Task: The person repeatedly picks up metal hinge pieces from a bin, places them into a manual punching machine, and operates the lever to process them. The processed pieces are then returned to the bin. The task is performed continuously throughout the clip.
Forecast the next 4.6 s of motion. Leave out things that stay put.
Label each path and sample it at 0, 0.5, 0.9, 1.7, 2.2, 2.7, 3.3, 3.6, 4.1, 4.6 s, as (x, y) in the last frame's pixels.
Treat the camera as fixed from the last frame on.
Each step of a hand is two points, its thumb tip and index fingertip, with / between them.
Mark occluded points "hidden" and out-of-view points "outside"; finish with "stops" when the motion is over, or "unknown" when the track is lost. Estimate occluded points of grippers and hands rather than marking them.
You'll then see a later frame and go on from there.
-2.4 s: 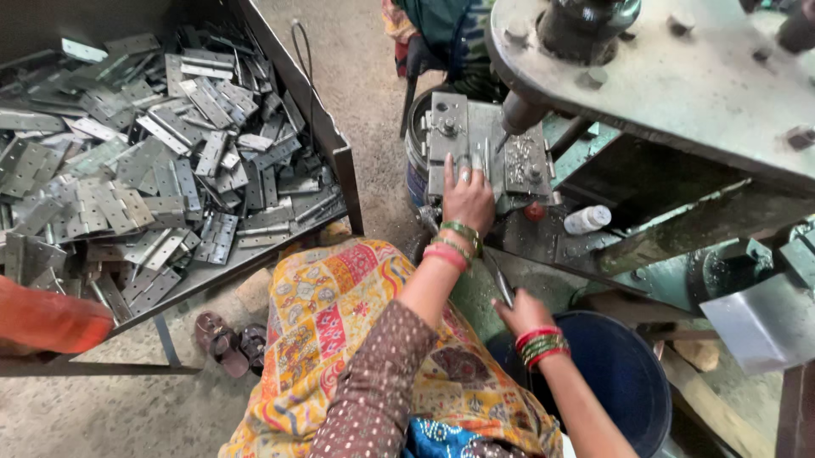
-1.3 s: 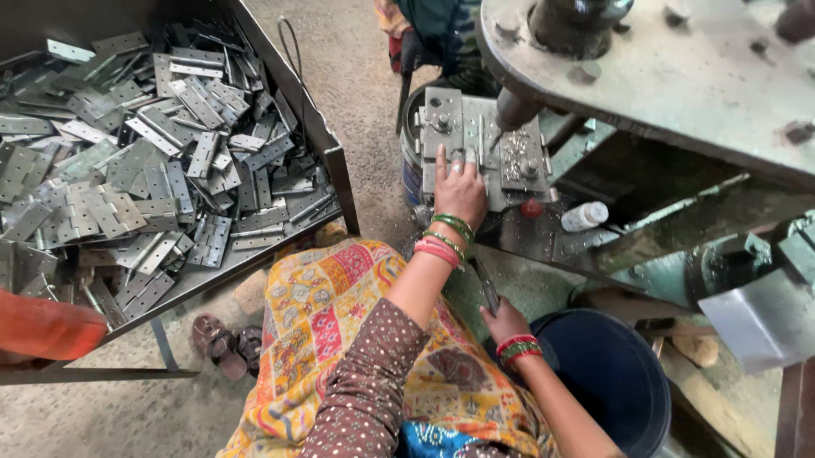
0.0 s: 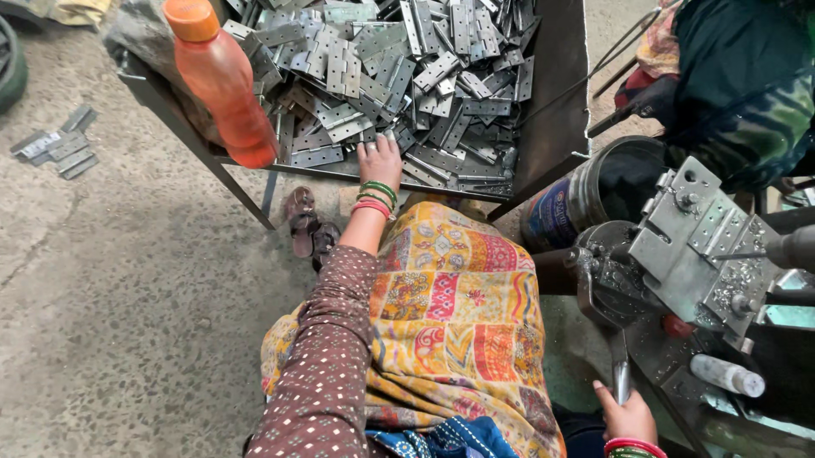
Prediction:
metal machine lever: (616, 350) (617, 351) (609, 342) (606, 362) (607, 361) (597, 364) (587, 361) (592, 362) (583, 359) (591, 362)
steel hinge: hidden (384, 142) (456, 162) (697, 276) (713, 260) (705, 265) (700, 263) (694, 265) (699, 256) (709, 243)
left hand: (390, 152)/(387, 133) (390, 153)/(390, 143) (446, 168)/(447, 148) (670, 300)/(681, 277) (682, 290)/(682, 274) (670, 295)/(670, 281) (667, 291)/(670, 274) (668, 290)/(668, 278) (670, 282)/(667, 273) (685, 261)/(682, 249)
right hand: (596, 383)/(608, 404) (597, 384)/(609, 408) (588, 374)/(608, 391) (587, 377)/(602, 391) (587, 376)/(598, 385) (584, 379)/(598, 394) (573, 375)/(583, 387) (578, 375)/(594, 388) (563, 378)/(573, 387) (578, 375)/(591, 385)

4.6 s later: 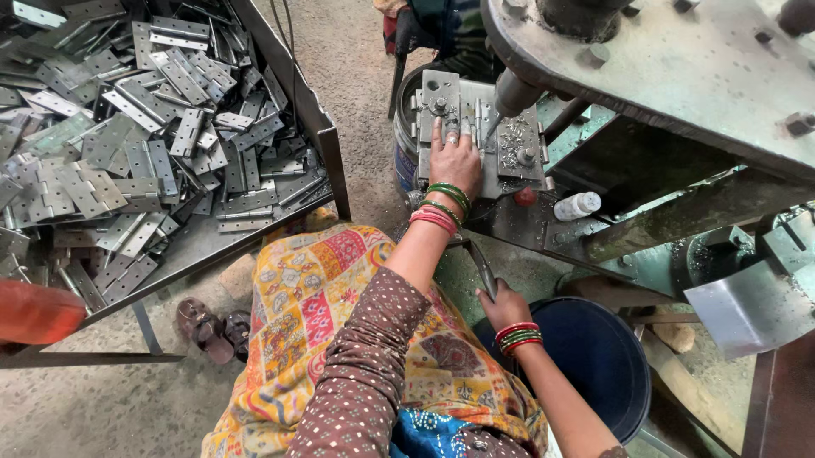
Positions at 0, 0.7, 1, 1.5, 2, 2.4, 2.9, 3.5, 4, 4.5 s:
metal machine lever: (483, 270) (481, 264) (494, 261) (486, 270) (494, 265) (496, 263) (498, 261) (495, 261) (489, 261) (484, 269)
steel hinge: (478, 123) (479, 117) (483, 116) (479, 121) (485, 160) (500, 189) (496, 162) (475, 155) stops
left hand: (472, 149)/(467, 140) (472, 157)/(468, 154) (475, 155)/(471, 153) (473, 152)/(469, 146) (472, 200)/(474, 181) (483, 217)/(482, 204) (504, 175)/(501, 166) (466, 191)/(465, 169) (476, 177)/(471, 168) (477, 177)/(472, 169)
right hand: (478, 288)/(495, 286) (475, 291)/(489, 289) (487, 291)/(509, 289) (482, 292)/(499, 293) (488, 287)/(508, 285) (488, 285)/(510, 286) (490, 285)/(512, 289) (487, 284)/(510, 286) (484, 284)/(503, 287) (480, 288)/(498, 289)

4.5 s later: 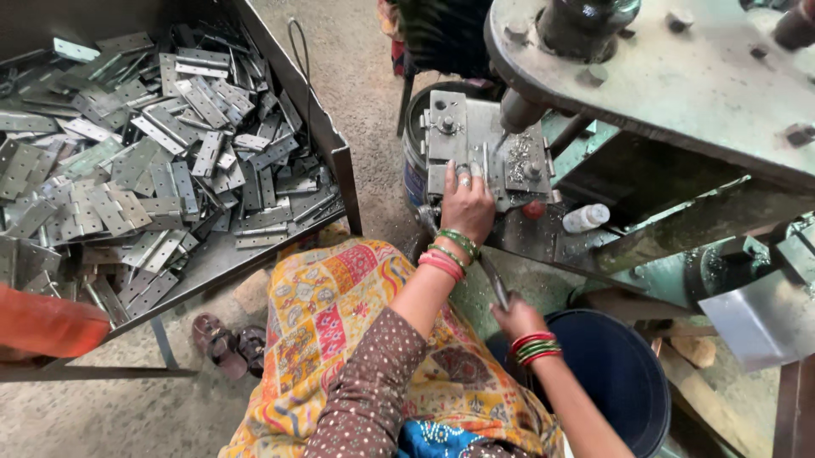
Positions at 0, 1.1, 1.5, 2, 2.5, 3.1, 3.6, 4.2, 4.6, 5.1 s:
metal machine lever: (494, 280) (487, 281) (490, 280) (513, 261) (519, 257) (511, 260) (503, 268) (507, 268) (491, 281) (492, 280)
steel hinge: (484, 167) (484, 138) (488, 126) stops
steel hinge: (154, 249) (154, 249) (154, 249) (154, 249) (157, 260) (281, 208) (468, 172) (491, 167) (489, 154) (489, 152)
left hand: (483, 188)/(478, 181) (486, 177)/(478, 174) (487, 162)/(482, 161) (355, 210)/(354, 190) (183, 261)/(166, 242) (253, 216)/(247, 210) (483, 207)/(487, 177) (491, 195)/(483, 175) (485, 194)/(480, 178) (486, 176)/(482, 165)
right hand: (491, 299)/(509, 300) (485, 304)/(498, 305) (489, 301)/(504, 300) (510, 295)/(535, 297) (520, 293)/(540, 299) (509, 291)/(531, 293) (499, 294)/(520, 297) (501, 291)/(524, 291) (488, 306)/(500, 302) (490, 300)/(503, 300)

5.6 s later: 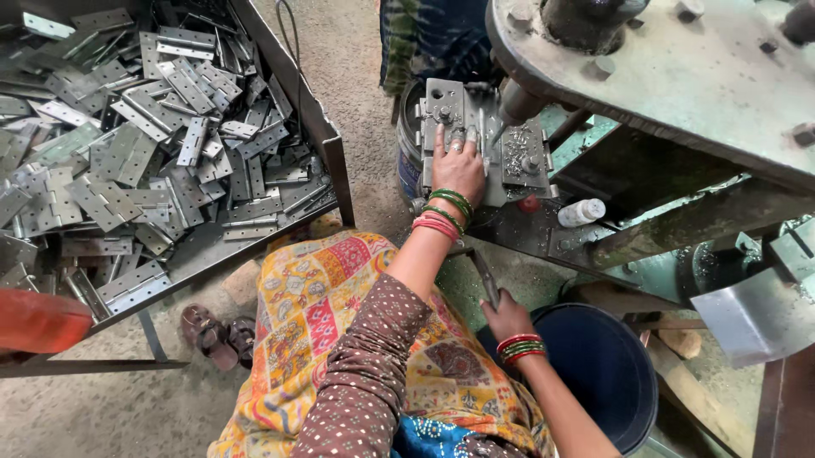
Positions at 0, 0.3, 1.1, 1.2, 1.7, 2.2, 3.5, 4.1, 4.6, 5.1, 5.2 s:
steel hinge: (481, 131) (479, 132) (482, 139) (486, 169) (506, 156) (478, 176) (479, 145) (483, 128) (482, 121) (475, 116) (485, 119)
left hand: (478, 159)/(472, 153) (476, 174)/(473, 169) (477, 183)/(472, 186) (482, 211)/(479, 200) (515, 173)/(513, 167) (486, 198)/(461, 171) (479, 174)/(473, 166) (480, 156)/(475, 149) (480, 167)/(473, 164) (472, 166)/(470, 161) (452, 180)/(453, 162)

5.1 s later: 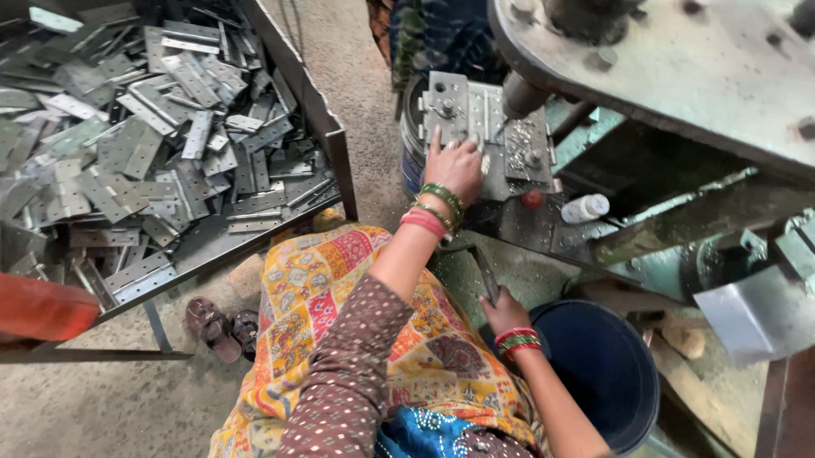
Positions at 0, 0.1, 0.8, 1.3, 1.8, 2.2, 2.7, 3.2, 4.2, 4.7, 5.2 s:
metal machine lever: (485, 272) (490, 266) (517, 248) (525, 254) (518, 257) (504, 268) (505, 268) (491, 277) (503, 268) (501, 270) (492, 278)
steel hinge: hidden hidden (159, 206) (177, 197) (228, 213) (469, 193) (500, 170) (497, 157) (498, 134) (500, 131) (500, 125)
left hand: (480, 164)/(478, 159) (460, 177)/(462, 159) (195, 222)/(158, 207) (191, 200)/(174, 189) (220, 231)/(213, 213) (452, 204)/(455, 182) (497, 198)/(495, 175) (495, 181)/(491, 168) (493, 166)/(489, 161) (496, 167)/(489, 166) (495, 159)/(490, 157)
right hand: (482, 296)/(497, 295) (490, 294)/(509, 298) (517, 285)/(544, 285) (523, 292)/(546, 293) (513, 287)/(538, 287) (501, 295)/(523, 295) (499, 294)/(521, 295) (488, 297)/(501, 297) (498, 299)/(519, 304) (498, 298)/(518, 300) (490, 300)/(503, 301)

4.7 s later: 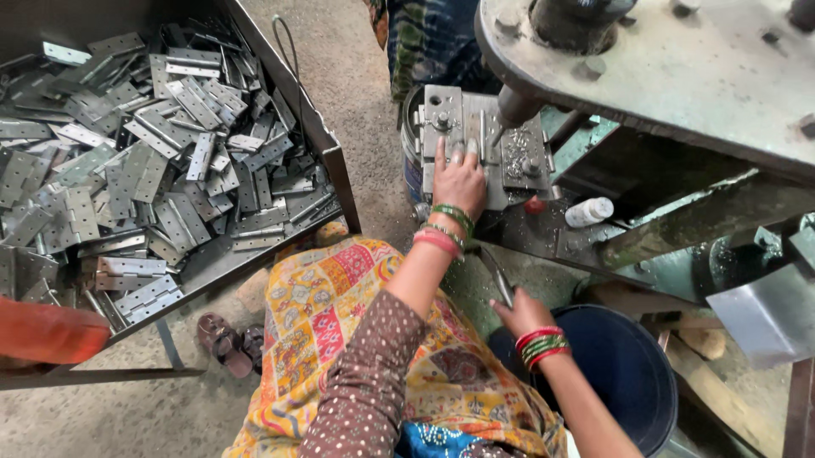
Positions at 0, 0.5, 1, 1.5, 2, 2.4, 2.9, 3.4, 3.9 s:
steel hinge: (481, 136) (480, 130) (497, 208) (476, 172) (479, 163) (480, 157) (478, 150) (479, 136) (483, 126)
left hand: (480, 172)/(474, 171) (479, 164)/(474, 162) (490, 220)/(490, 210) (480, 184)/(473, 154) (481, 189)/(477, 173) (479, 188)/(474, 177) (477, 179)/(473, 169) (480, 162)/(474, 157) (483, 168)/(477, 166)
right hand: (493, 303)/(514, 304) (486, 305)/(499, 305) (492, 298)/(511, 298) (494, 297)/(515, 301) (492, 298)/(512, 303) (485, 302)/(499, 295) (482, 303)/(496, 305) (492, 300)/(510, 303) (495, 302)/(516, 303)

